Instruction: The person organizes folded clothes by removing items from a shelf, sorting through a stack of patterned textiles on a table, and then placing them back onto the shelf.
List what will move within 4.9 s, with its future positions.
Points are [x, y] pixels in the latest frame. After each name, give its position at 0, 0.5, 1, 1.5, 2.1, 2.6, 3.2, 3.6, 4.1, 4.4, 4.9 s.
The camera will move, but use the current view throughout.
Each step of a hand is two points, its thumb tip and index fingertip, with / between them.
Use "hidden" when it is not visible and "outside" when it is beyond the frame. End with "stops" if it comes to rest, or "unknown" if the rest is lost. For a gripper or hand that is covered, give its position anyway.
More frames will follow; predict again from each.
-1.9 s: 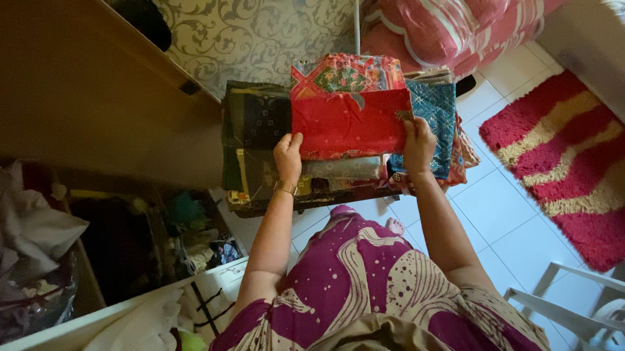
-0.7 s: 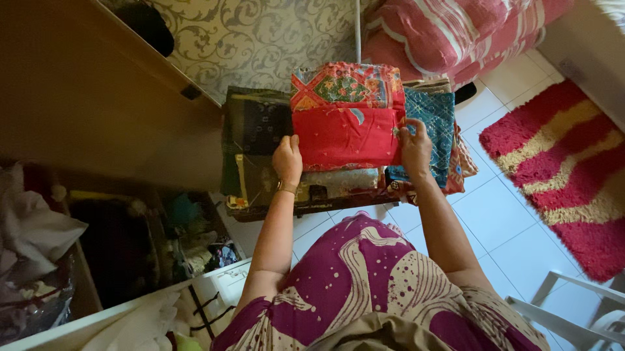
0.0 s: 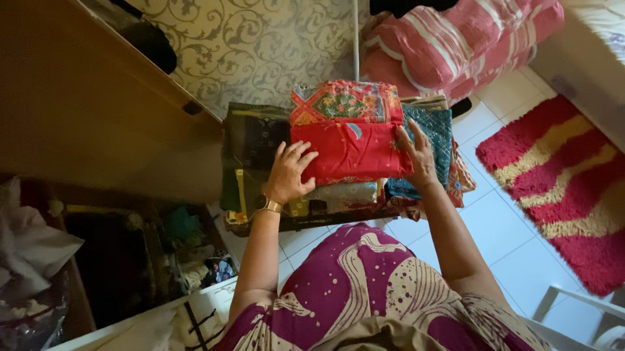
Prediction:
red floral batik cloth: [349, 135] [347, 131] [360, 115] [355, 149] [348, 133] [343, 106] [304, 125] [248, 152] [255, 156] [249, 156] [249, 156]
grey patterned cloth in plastic wrap: [344, 193] [344, 193] [344, 193] [344, 193] [344, 193] [344, 193] [344, 193] [346, 138] [343, 146] stops
left hand: [312, 179]/[316, 152] [298, 170]/[298, 148] [293, 120]/[293, 109] [298, 156]/[300, 150] [299, 135]/[294, 137] [289, 123]/[290, 114] [287, 173]/[287, 162] [253, 187]/[254, 181] [263, 193]/[263, 189] [245, 192]/[207, 192] [351, 180]/[338, 149]
right hand: [393, 155]/[401, 127] [388, 148]/[382, 131] [404, 111]/[400, 97] [405, 152]/[399, 145] [399, 134]/[401, 137] [416, 92]/[405, 79] [354, 80]/[346, 89] [291, 149]/[294, 121] [311, 145]/[293, 124] [311, 129]/[296, 113] [372, 138]/[395, 121]

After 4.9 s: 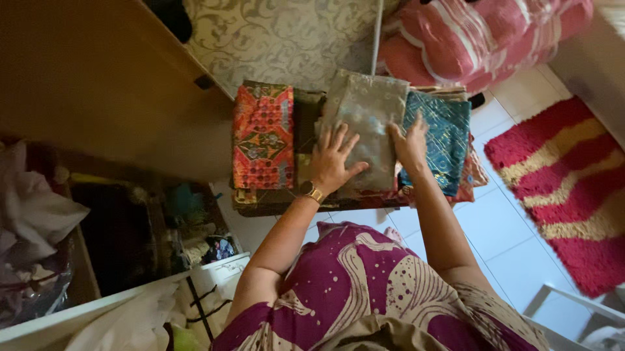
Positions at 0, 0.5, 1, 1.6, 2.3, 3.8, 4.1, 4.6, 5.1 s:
teal cloth with gold pattern: [438, 139] [438, 139] [442, 137] [468, 112] [518, 114] [336, 129] [327, 126] [329, 127] [351, 126]
grey patterned cloth in plastic wrap: [364, 130] [355, 123] [343, 131] stops
left hand: [368, 166]/[357, 134] [377, 163]/[356, 135] [424, 148]/[408, 130] [427, 146]/[427, 117] [481, 157]/[444, 105] [268, 122]/[285, 113] [268, 120]/[282, 118] [277, 134]/[281, 128] [273, 128]/[278, 118]
right hand: [391, 125]/[416, 108] [398, 115]/[403, 102] [446, 145]/[470, 135] [447, 133]/[444, 122] [513, 109]/[487, 100] [396, 95]/[395, 86] [366, 121]/[378, 102] [344, 149]/[349, 112] [457, 104]/[464, 62]

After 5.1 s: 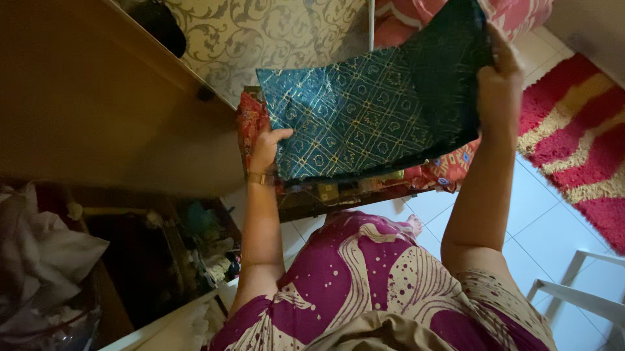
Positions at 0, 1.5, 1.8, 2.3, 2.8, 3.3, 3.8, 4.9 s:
teal cloth with gold pattern: [376, 112] [375, 108] [374, 113] [370, 114] [371, 111] [400, 80] [369, 113] [390, 113]
left hand: [285, 131]/[287, 120] [356, 95]/[357, 91] [339, 106]/[349, 101] [316, 122]/[315, 118] [332, 107]/[341, 100] [391, 90]/[395, 65] [329, 124]/[332, 98] [399, 124]/[378, 97]
right hand: [481, 72]/[484, 26] [343, 191]/[350, 189] [341, 112]/[344, 94] [345, 111]/[354, 85] [356, 106]/[362, 84] [431, 70]/[423, 49] [361, 104]/[358, 78] [416, 61]/[401, 61]

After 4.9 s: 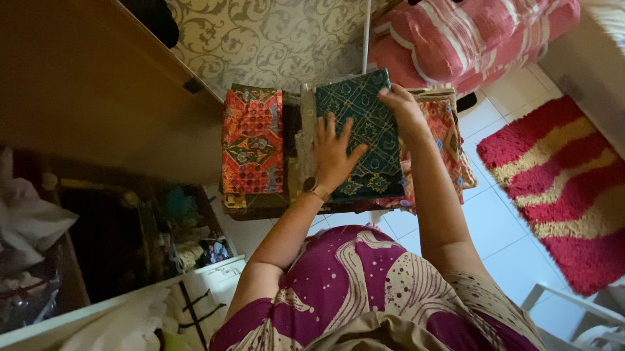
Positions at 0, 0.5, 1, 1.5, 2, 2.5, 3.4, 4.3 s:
teal cloth with gold pattern: [359, 135] [358, 134] [360, 137] [368, 125] [342, 137] stops
left hand: [365, 146]/[350, 118] [357, 134]/[334, 112] [349, 121]/[318, 103] [361, 135]/[337, 98] [325, 141]/[312, 120] [323, 128]/[303, 107] [379, 138]/[363, 107] [380, 138]/[363, 107]
right hand: [390, 89]/[379, 87] [370, 98]/[376, 83] [371, 114]/[375, 102] [378, 103]/[381, 94] [360, 137]/[376, 106] [368, 145]/[378, 117] [420, 149]/[426, 143] [435, 162]/[439, 157]

